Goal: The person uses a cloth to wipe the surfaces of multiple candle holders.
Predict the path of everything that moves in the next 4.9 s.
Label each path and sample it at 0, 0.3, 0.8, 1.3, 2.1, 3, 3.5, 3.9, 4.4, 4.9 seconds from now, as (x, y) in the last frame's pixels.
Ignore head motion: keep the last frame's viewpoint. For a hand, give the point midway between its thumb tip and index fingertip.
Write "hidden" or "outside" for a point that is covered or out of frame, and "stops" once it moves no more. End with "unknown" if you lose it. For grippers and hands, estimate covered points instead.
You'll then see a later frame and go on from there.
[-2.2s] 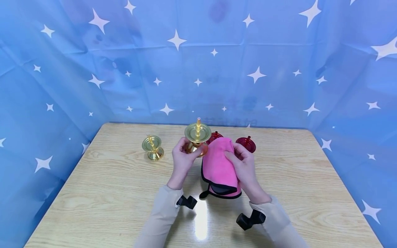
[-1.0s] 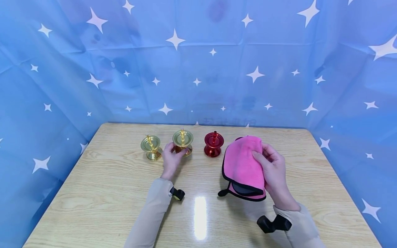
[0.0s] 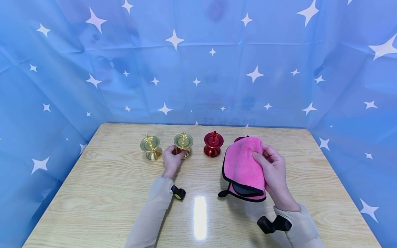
pink cloth with black trim: (244, 169) (244, 169) (245, 168) (245, 168) (244, 169) (244, 167) (242, 164) (239, 159) (234, 157) (228, 155)
gold candle holder: (151, 147) (151, 147) (151, 147) (151, 147) (151, 147) (147, 146) (151, 142) (160, 140) (170, 141) (181, 143)
left hand: (189, 149) (188, 150) (186, 152) (165, 158) (157, 153) (153, 150) (157, 146) (166, 145) (176, 146) (187, 149)
right hand: (257, 149) (258, 149) (259, 148) (259, 148) (259, 148) (258, 147) (257, 144) (255, 139) (249, 137) (243, 134)

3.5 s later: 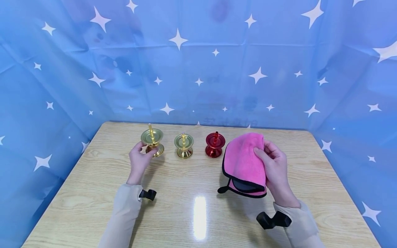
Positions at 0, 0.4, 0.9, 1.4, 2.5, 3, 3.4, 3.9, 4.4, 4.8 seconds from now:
pink cloth with black trim: (244, 165) (241, 160) (237, 158) (230, 156) (224, 153) (217, 153) (213, 154) (217, 149) (221, 149) (216, 156)
gold candle holder: (153, 141) (162, 140) (172, 140) (183, 143) (201, 146) (200, 146) (199, 150) (200, 150) (198, 147) (200, 147)
left hand: (158, 146) (168, 145) (178, 146) (189, 149) (206, 151) (205, 150) (206, 154) (204, 155) (201, 151) (203, 150)
right hand: (259, 145) (257, 140) (252, 138) (245, 135) (230, 131) (222, 140) (221, 142) (229, 137) (234, 139) (224, 142)

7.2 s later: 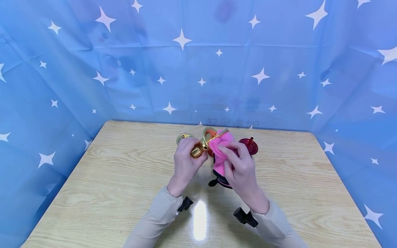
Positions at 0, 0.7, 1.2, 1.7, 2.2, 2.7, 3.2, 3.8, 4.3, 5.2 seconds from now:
pink cloth with black trim: (221, 156) (218, 135) (223, 158) (221, 156) (214, 170) (218, 170) (219, 171) (218, 170) (221, 161) (217, 167)
gold candle holder: (205, 145) (211, 150) (206, 145) (203, 144) (207, 143) (213, 142) (216, 143) (214, 138) (211, 138) (214, 139)
left hand: (208, 148) (214, 156) (210, 149) (208, 148) (211, 149) (216, 152) (218, 153) (211, 148) stops
right hand: (230, 152) (237, 140) (234, 150) (230, 150) (225, 150) (228, 149) (231, 148) (229, 151) (226, 154) (226, 147)

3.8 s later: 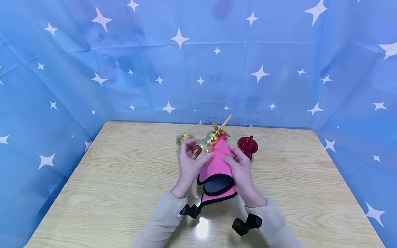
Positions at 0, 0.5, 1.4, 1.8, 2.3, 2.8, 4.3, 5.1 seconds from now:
pink cloth with black trim: (217, 169) (220, 161) (216, 166) (216, 164) (213, 170) (217, 172) (220, 173) (215, 170)
right hand: (228, 150) (224, 154) (225, 146) (226, 150) (221, 152) (221, 156) (224, 152) (224, 151)

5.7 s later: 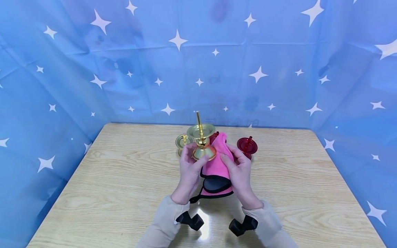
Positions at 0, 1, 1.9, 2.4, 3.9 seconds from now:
pink cloth with black trim: (217, 167) (219, 169) (260, 181) (271, 186) (273, 190)
gold candle holder: (202, 141) (189, 146) (157, 147) (155, 149) (156, 151)
left hand: (208, 150) (197, 149) (165, 151) (162, 153) (163, 157)
right hand: (228, 150) (230, 152) (279, 166) (291, 176) (297, 185)

